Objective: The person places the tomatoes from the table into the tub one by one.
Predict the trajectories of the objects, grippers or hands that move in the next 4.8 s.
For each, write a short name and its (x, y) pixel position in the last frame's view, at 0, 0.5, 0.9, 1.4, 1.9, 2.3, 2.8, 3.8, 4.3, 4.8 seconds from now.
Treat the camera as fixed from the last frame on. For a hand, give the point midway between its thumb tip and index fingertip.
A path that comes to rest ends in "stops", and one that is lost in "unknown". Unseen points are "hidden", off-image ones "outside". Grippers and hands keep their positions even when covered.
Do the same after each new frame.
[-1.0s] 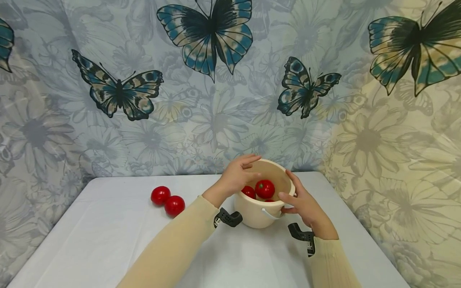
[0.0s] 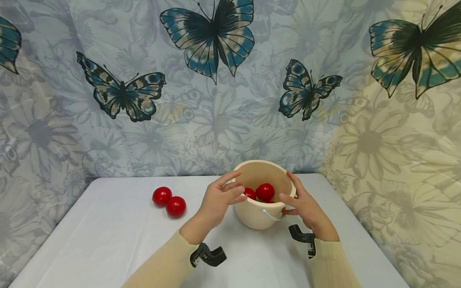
red tomato: (162, 196) (162, 196) (162, 196) (162, 196) (162, 196) (162, 196) (162, 196) (159, 197) (155, 194) (152, 183)
left hand: (249, 180) (198, 195) (154, 193) (138, 199) (143, 201) (156, 195) (167, 192) (165, 193) (157, 190) (154, 179)

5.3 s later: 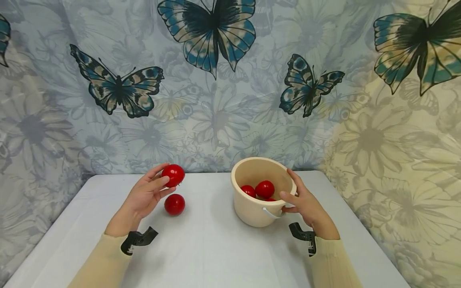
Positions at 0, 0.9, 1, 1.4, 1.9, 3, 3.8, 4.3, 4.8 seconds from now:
red tomato: (173, 175) (229, 166) (233, 165) (243, 166) (246, 167) (261, 194) stops
left hand: (174, 169) (235, 161) (241, 161) (251, 162) (254, 164) (232, 168) (161, 190) (145, 203) (165, 203)

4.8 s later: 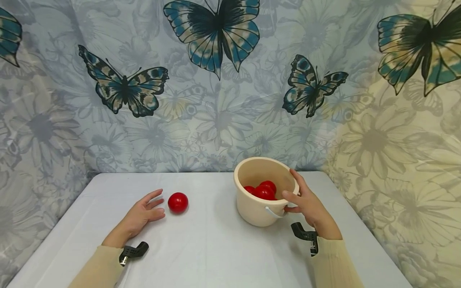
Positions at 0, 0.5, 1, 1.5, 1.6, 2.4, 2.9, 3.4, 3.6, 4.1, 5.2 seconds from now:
red tomato: (178, 202) (178, 202) (182, 204) (185, 205) (185, 205) (186, 196) (202, 182) (227, 166) (234, 163) (246, 163) (253, 178)
left hand: (168, 202) (180, 199) (193, 201) (195, 204) (195, 204) (192, 191) (208, 177) (235, 161) (243, 159) (256, 159) (246, 157)

